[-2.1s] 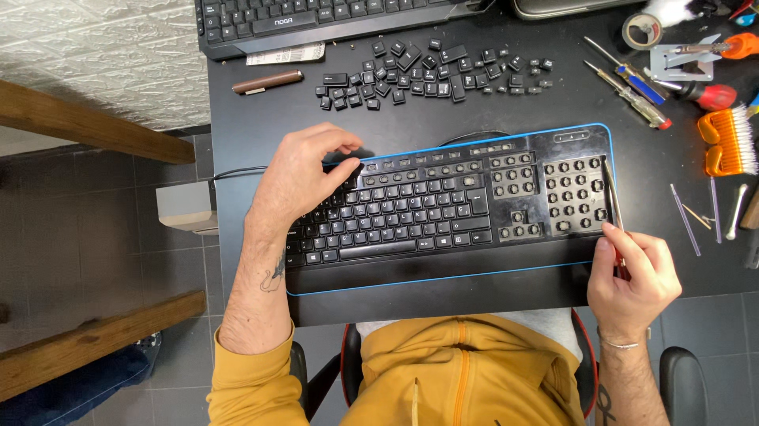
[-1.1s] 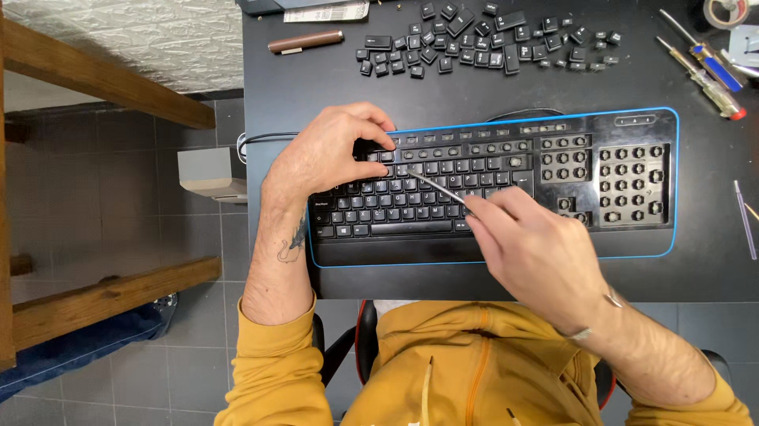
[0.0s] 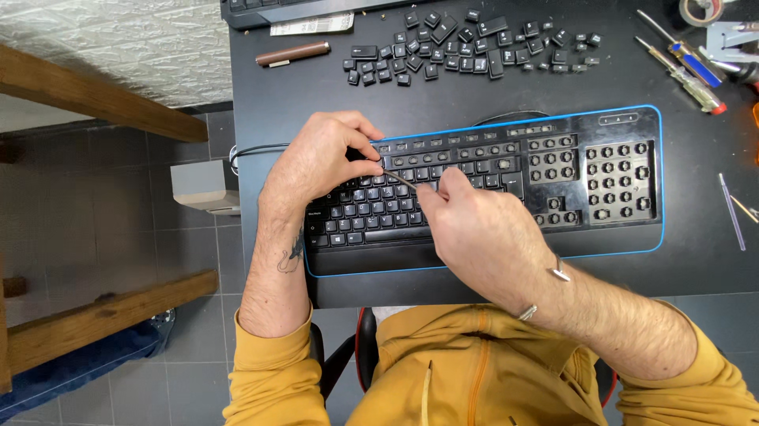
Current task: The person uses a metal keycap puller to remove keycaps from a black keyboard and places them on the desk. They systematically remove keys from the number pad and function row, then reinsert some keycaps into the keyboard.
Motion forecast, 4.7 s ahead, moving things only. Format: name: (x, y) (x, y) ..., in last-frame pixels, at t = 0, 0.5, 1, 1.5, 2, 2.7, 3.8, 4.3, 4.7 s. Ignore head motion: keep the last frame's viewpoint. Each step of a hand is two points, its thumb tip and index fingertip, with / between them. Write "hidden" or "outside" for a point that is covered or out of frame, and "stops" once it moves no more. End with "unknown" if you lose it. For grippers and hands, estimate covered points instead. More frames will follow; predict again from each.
red-handled flat screwdriver: (427, 193) (424, 194) (423, 202) (461, 213) (618, 225) (613, 228) stops
small black keycap: (378, 163) (378, 163) (380, 161) (378, 160) (377, 142) (347, 105) (322, 71) (334, 77) (338, 79)
left hand: (382, 171)/(376, 161) (382, 171)/(378, 162) (378, 173)/(379, 158) (375, 173)/(375, 158) (367, 147)/(374, 152) (327, 124)/(333, 124) (316, 81)/(331, 69) (320, 76)/(332, 77) (320, 71)/(333, 73)
right hand: (457, 212)/(442, 210) (458, 221)/(428, 194) (440, 227)/(425, 206) (474, 233)/(460, 217) (620, 237)/(624, 224) (617, 233)/(620, 225) (612, 239)/(616, 228) stops

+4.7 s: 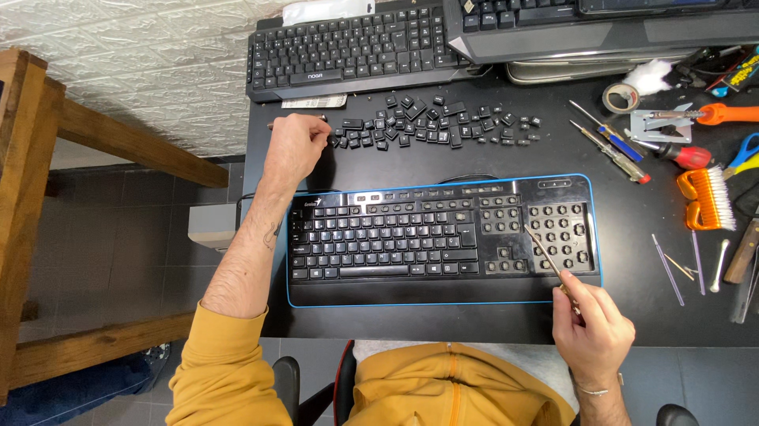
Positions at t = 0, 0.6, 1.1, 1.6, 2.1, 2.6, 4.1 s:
red-handled flat screwdriver: (559, 275) (564, 274) (465, 258) (378, 231) (376, 229) (370, 230) (376, 245)
left hand: (319, 134)/(330, 136) (335, 173)/(351, 163) (332, 199)/(336, 190) (341, 219)/(343, 204) stops
right hand: (563, 286)/(564, 276) (565, 283)/(566, 273) (485, 263)/(477, 260) (390, 242)/(382, 230) (387, 243)/(381, 230) (384, 245)/(387, 249) (387, 267)/(379, 251)

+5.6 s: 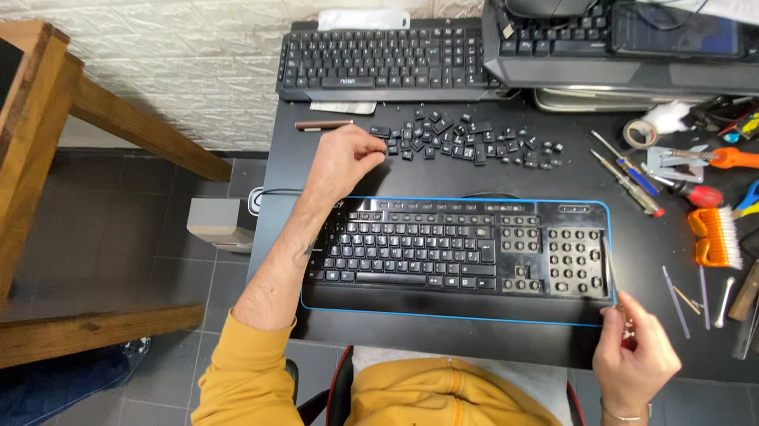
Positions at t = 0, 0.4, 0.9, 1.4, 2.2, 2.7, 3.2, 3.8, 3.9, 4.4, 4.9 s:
red-handled flat screwdriver: (617, 296) (614, 296) (615, 297) (614, 298) (608, 294) (609, 296) (554, 278) (388, 243) (387, 240) (383, 243) (383, 245)
small black keycap: (387, 150) (390, 117) (402, 113) stops
left hand: (383, 157)/(387, 152) (385, 118)/(396, 112) (394, 121)/(399, 108) (377, 121)/(389, 108) (352, 173)/(358, 170) (356, 184)/(362, 182) (350, 223)/(363, 201) (349, 225)/(357, 213) stops
right hand: (621, 307)/(625, 295) (620, 309)/(625, 300) (616, 308)/(622, 298) (616, 309)/(622, 299) (607, 308)/(613, 297) (605, 306)/(612, 296) (551, 277)/(564, 274) (389, 257)/(385, 248) (391, 256)/(386, 245) (391, 255)/(387, 246) (398, 268)/(390, 261)

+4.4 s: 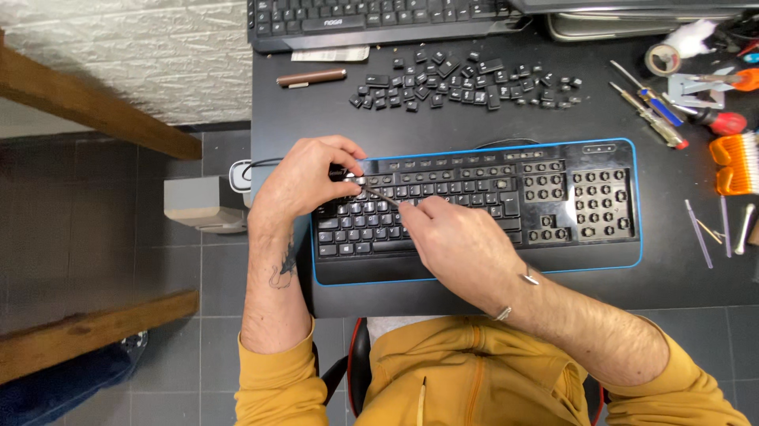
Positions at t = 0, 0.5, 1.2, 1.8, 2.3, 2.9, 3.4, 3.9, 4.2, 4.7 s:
red-handled flat screwdriver: (402, 208) (399, 211) (420, 231) (627, 244) (615, 244) (620, 245) (623, 248) (635, 243) (498, 217) (397, 207)
small black keycap: (358, 180) (358, 180) (359, 179) (390, 144) (504, 111) (499, 106) (509, 106) stops
left hand: (356, 194)/(361, 178) (357, 191)/(361, 177) (357, 191)/(360, 177) (387, 147)/(387, 144) (502, 112)/(501, 112) (498, 110)/(498, 103) (436, 126)/(436, 126) (350, 222)/(335, 195) (329, 203)/(328, 178) (353, 204)/(349, 171)
right hand: (413, 221)/(406, 212) (418, 234)/(408, 227) (428, 247)/(424, 240) (623, 252)/(631, 249) (613, 255)/(623, 249) (617, 255)/(628, 252) (620, 256)/(629, 253) (636, 244)/(641, 241) (516, 224)/(509, 219) (405, 217)/(397, 208)

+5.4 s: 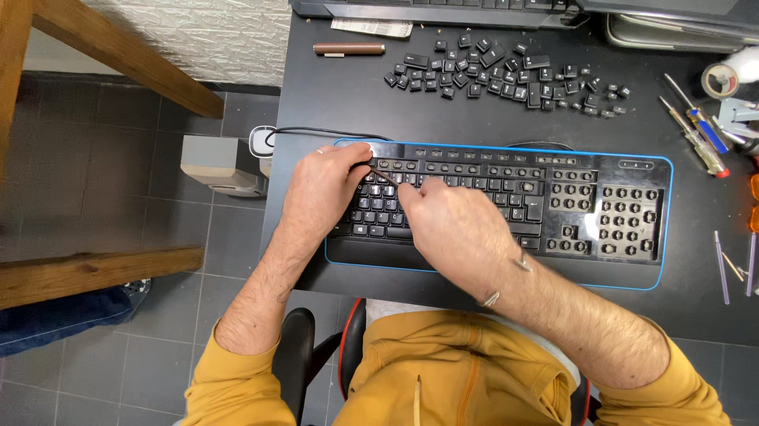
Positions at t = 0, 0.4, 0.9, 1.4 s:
red-handled flat screwdriver: (402, 189) (408, 201) (455, 240) (655, 271)
right hand: (419, 203)/(410, 197) (416, 224)/(408, 206) (461, 254)/(451, 243) (653, 277)/(660, 271)

